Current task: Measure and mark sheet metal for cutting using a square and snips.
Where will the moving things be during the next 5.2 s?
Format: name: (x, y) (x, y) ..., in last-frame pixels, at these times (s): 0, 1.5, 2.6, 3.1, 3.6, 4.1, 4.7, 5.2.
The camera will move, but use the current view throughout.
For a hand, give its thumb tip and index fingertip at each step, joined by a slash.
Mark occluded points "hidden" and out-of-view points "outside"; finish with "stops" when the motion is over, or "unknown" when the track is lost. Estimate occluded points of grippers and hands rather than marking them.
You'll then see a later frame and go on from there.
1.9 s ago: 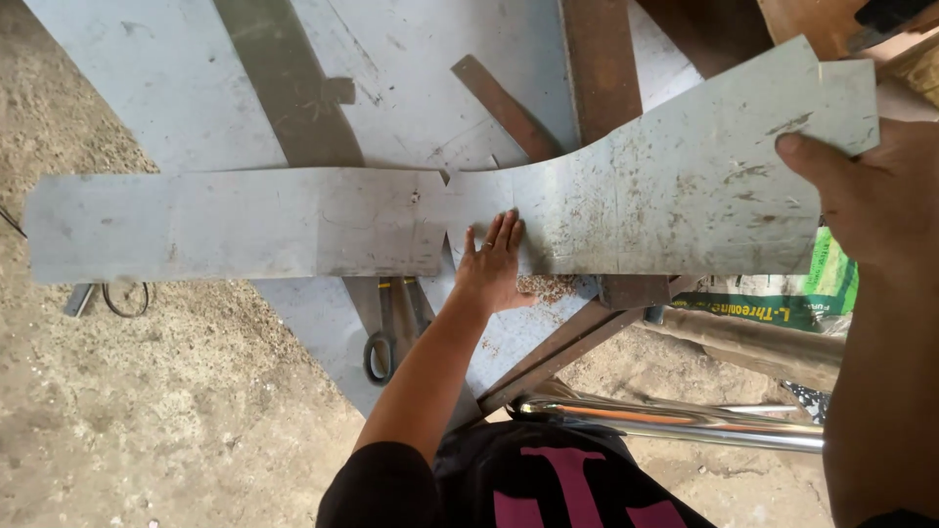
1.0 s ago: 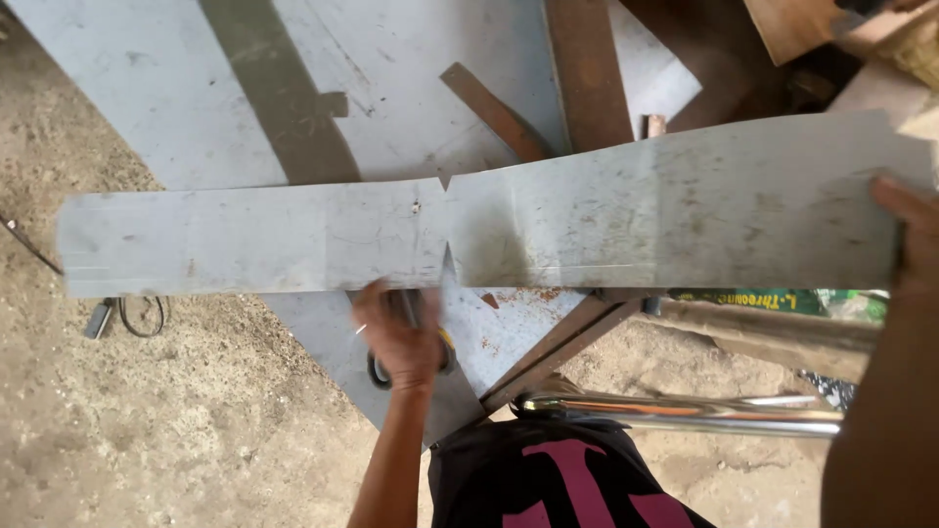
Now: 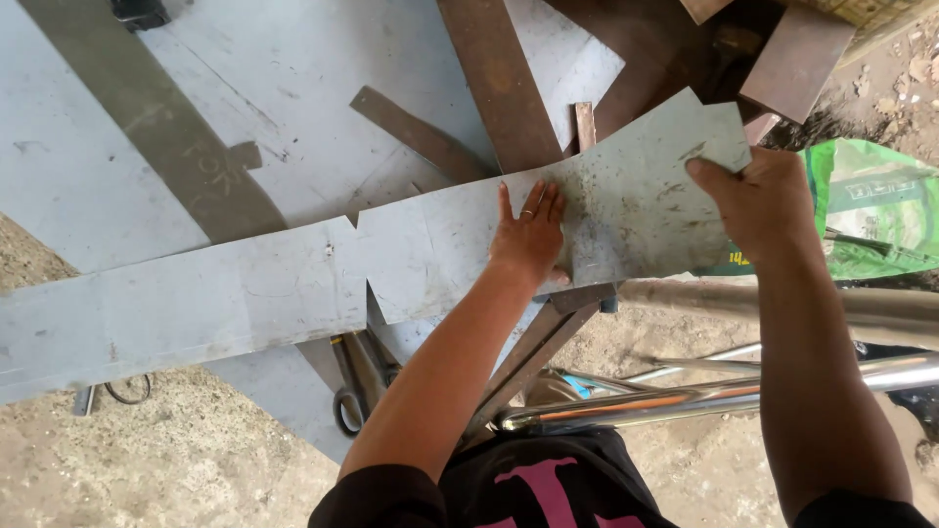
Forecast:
notched sheet metal strip, gray and brown: (362, 264) (353, 287) (355, 257) (334, 253) (351, 292) (361, 286) (399, 275) (418, 259)
flat steel beater bar with dark handle: hidden hidden hidden (620, 277) (704, 306) (592, 210) (582, 212) (545, 226)
left hand: (562, 285)/(557, 200) (424, 218)/(391, 232) (212, 338)/(231, 334) (186, 316)/(195, 315) (217, 384)/(189, 370) (226, 396)/(182, 394) (282, 351)/(252, 356) (313, 326)/(298, 325)
right hand: (699, 173)/(703, 172) (716, 198)/(725, 181) (710, 225)/(693, 219) (613, 263)/(611, 266) (681, 391)/(672, 413) (623, 310)/(631, 330) (604, 298)/(619, 322) (574, 307)/(597, 325)

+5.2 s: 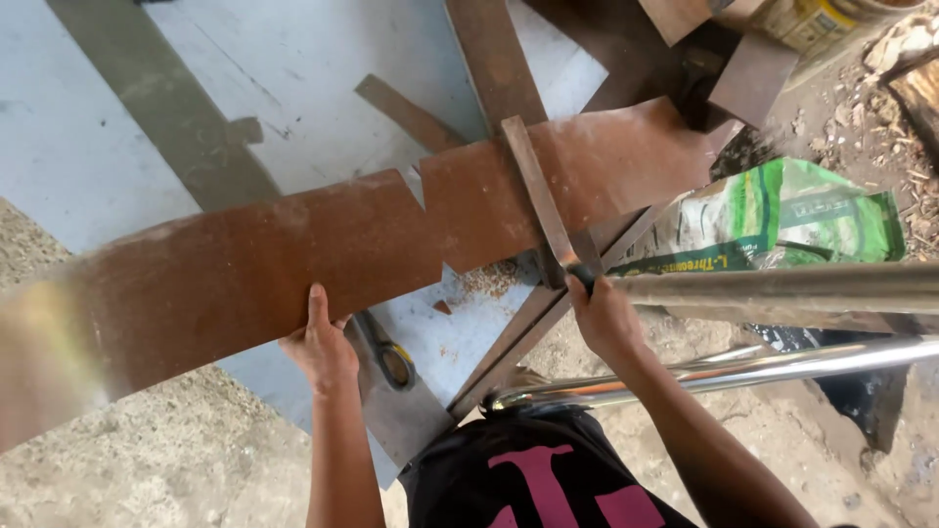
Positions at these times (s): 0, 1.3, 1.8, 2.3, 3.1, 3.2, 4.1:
notched sheet metal strip, gray and brown: (424, 229) (342, 266) (310, 251) (380, 250) (342, 280) (344, 282) (354, 275)
flat steel beater bar with dark handle: (543, 205) (641, 167) (561, 209) (546, 222) (570, 189) (587, 206) (563, 157)
left hand: (318, 286)/(302, 288) (111, 377)/(34, 385) (172, 286)/(138, 276) (446, 164)/(410, 154) (416, 203)/(378, 202) (426, 199)/(385, 200) (436, 193)/(400, 199)
right hand: (570, 280)/(589, 300) (646, 281)/(670, 291) (602, 275)/(613, 290) (581, 300)/(599, 312) (592, 281)/(612, 301) (594, 278)/(613, 296) (587, 266)/(610, 289)

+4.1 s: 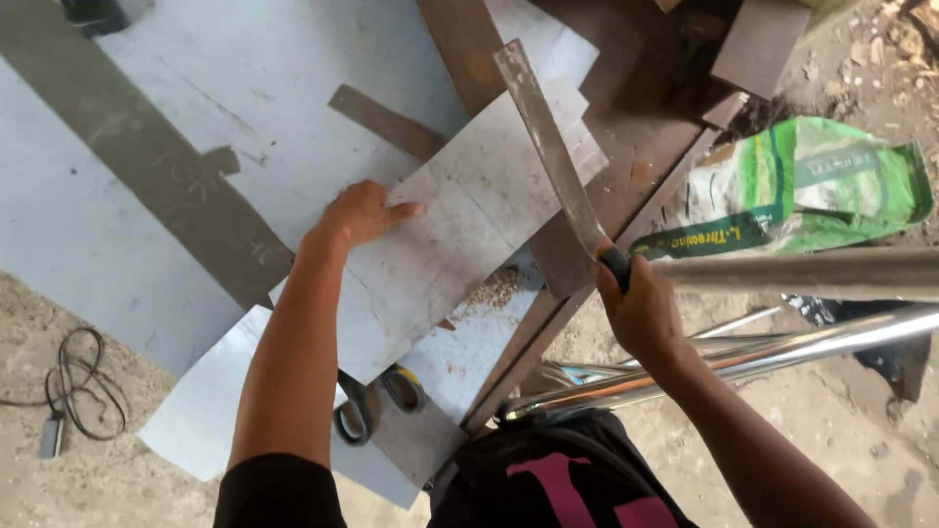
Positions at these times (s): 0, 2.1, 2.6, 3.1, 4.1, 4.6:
notched sheet metal strip, gray and brown: (349, 305) (332, 395) (118, 262) (13, 114) outside outside
left hand: (426, 213)/(390, 219) (175, 523)/(202, 487) outside outside (156, 283)/(212, 225) (218, 206)/(213, 164)

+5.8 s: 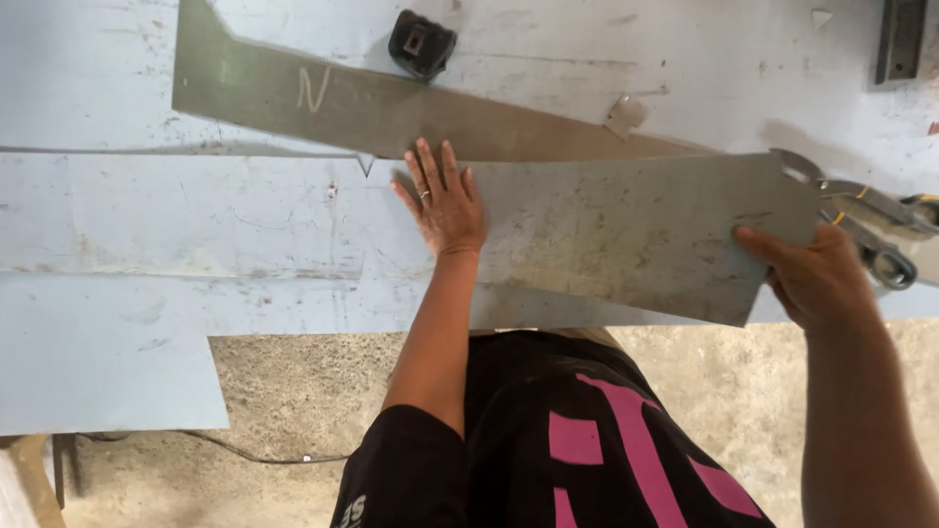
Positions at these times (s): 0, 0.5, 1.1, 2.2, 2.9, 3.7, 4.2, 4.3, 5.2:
tin snips with black and yellow handles: (858, 213) (858, 213) (858, 213) (846, 198) (849, 123) (754, 23) (751, 2) stops
small notched metal gauge piece: (627, 116) (627, 116) (627, 116) (627, 116) (710, 53) hidden hidden hidden hidden
left hand: (470, 173)/(444, 144) (473, 174)/(441, 147) (339, 276)/(294, 269) (634, 141)/(606, 107) (704, 61)/(697, 46) (775, 35)/(745, 39) (810, 27)/outside (806, 29)/outside (806, 29)/(762, 0)
right hand: (751, 237)/(756, 238) (761, 223)/(792, 217) (795, 256)/(813, 249) (825, 241)/(878, 183) (875, 117)/(893, 108) outside outside outside outside

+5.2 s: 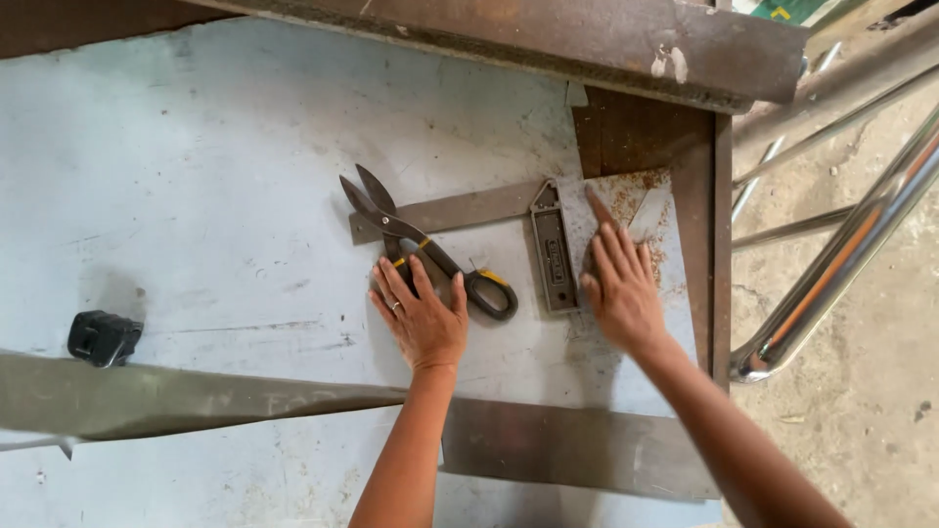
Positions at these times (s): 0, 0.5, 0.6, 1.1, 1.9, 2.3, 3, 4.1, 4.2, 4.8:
tin snips with black and yellow handles: (417, 249) (411, 242) (416, 243) (336, 275) (300, 297) (300, 297) (297, 298) (290, 213) (290, 213) (302, 179)
try square with rusty blade: (491, 204) (489, 196) (489, 199) (432, 143) (415, 130) stops
small notched metal gauge piece: hidden hidden hidden (429, 258) (429, 258) (429, 258) (429, 258) (428, 254) (426, 256) (390, 242)
thin metal scribing nail: hidden hidden hidden hidden hidden (619, 329) (624, 329) (630, 318) (629, 313) (614, 260)
small light gray metal offcut: (647, 214) (682, 155) stops
left hand: (461, 274)/(412, 256) (477, 272)/(406, 264) (470, 266)/(397, 260) (372, 307)/(312, 274) (472, 335)/(463, 308) (564, 390)/(567, 359) (379, 355)/(311, 334) (445, 261)/(411, 252) (430, 260)/(403, 251) (379, 258)/(346, 236)
right hand: (588, 263)/(597, 229) (531, 278)/(575, 241) (533, 271)/(574, 247) (491, 203)/(518, 183) (618, 279)/(634, 259) (622, 334)/(624, 323) (624, 336)/(637, 323) (630, 328)/(638, 318) (626, 327)/(638, 313) (608, 284)/(632, 250)

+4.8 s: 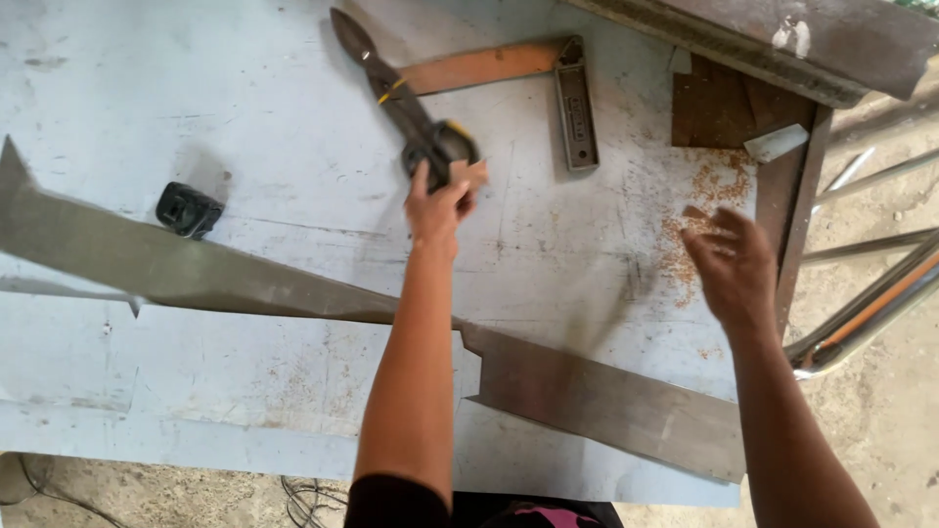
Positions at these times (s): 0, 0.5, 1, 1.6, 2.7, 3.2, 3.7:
tin snips with black and yellow handles: (399, 97) (417, 80) stops
long olive-gray metal template strip: (323, 296) (323, 296) (323, 296) (349, 279) (443, 267) (395, 184) (297, 132)
black tape measure: (189, 210) (189, 210) (189, 210) (189, 210) (189, 210) (138, 109) (155, 66)
small notched metal gauge piece: (468, 175) (537, 317) (545, 418) hidden hidden hidden hidden
thin metal scribing nail: (693, 223) (517, 324) (243, 433) (283, 426) hidden hidden hidden
left hand: (458, 185)/(427, 161) (519, 334)/(520, 321) (248, 435)/(244, 418) (289, 434)/(293, 423) (247, 251)/(205, 251) (207, 139)/(132, 122) (183, 94)/(134, 65)
right hand: (683, 243)/(712, 218) (540, 328)/(534, 323) (547, 405)/(551, 403) (694, 425)/(728, 427) unknown

